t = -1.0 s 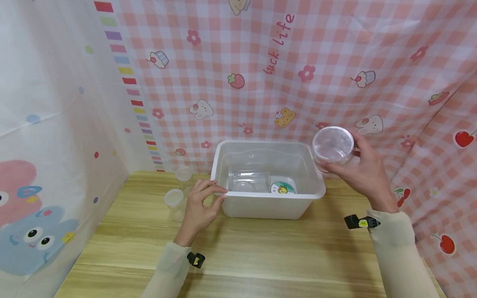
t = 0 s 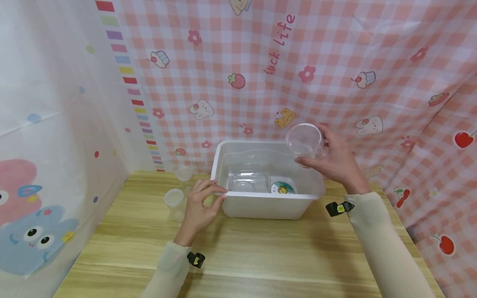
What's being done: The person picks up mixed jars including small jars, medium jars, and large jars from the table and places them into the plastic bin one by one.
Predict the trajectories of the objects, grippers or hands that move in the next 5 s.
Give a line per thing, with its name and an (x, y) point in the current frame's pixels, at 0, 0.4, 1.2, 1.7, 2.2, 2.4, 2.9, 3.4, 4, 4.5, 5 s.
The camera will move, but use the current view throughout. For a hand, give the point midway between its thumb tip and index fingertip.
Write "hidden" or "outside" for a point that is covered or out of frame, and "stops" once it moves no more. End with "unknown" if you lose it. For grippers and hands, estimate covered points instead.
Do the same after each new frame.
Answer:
large clear jar with red label: (304, 146) (295, 149) (275, 172) stops
right hand: (298, 143) (292, 146) (298, 148) (301, 165) (301, 181) (299, 187) (297, 197) stops

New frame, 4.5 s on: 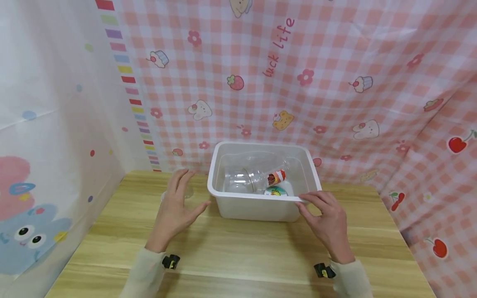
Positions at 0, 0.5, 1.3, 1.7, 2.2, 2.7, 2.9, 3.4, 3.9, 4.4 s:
small clear lidded jar: (165, 198) (165, 198) (175, 205) (175, 205) (177, 202) (182, 193) (185, 187) (196, 172) (216, 166) (229, 170)
left hand: (203, 186) (185, 185) (176, 194) (176, 195) (179, 192) (185, 183) (187, 178) (200, 165) (220, 162) (232, 166)

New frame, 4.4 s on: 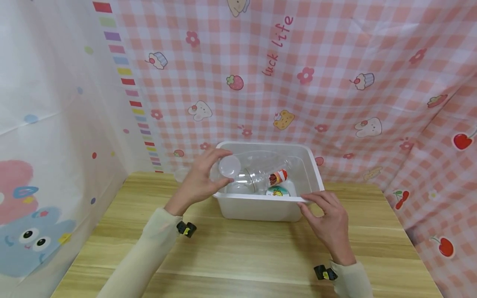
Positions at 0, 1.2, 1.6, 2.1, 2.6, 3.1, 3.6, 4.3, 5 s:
small clear lidded jar: (230, 171) (236, 181) stops
small clear lidded jar: (185, 183) (185, 183) (185, 183) (185, 183) (185, 183) (185, 183) (186, 183) (187, 179) (191, 167)
left hand: (233, 167) (209, 159) (203, 161) (195, 164) (189, 165) (185, 171) (185, 173) (186, 168) (191, 159)

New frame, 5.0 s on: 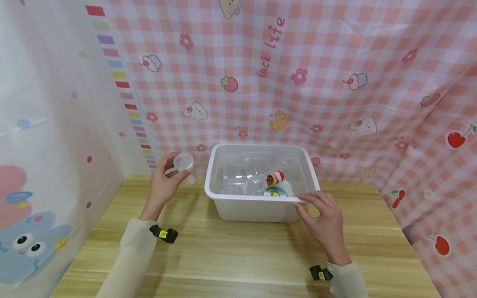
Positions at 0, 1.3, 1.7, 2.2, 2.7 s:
small clear lidded jar: (186, 169) (204, 156) (213, 156) (222, 160) (230, 178)
left hand: (187, 161) (206, 150) (215, 151) (223, 156) (218, 156)

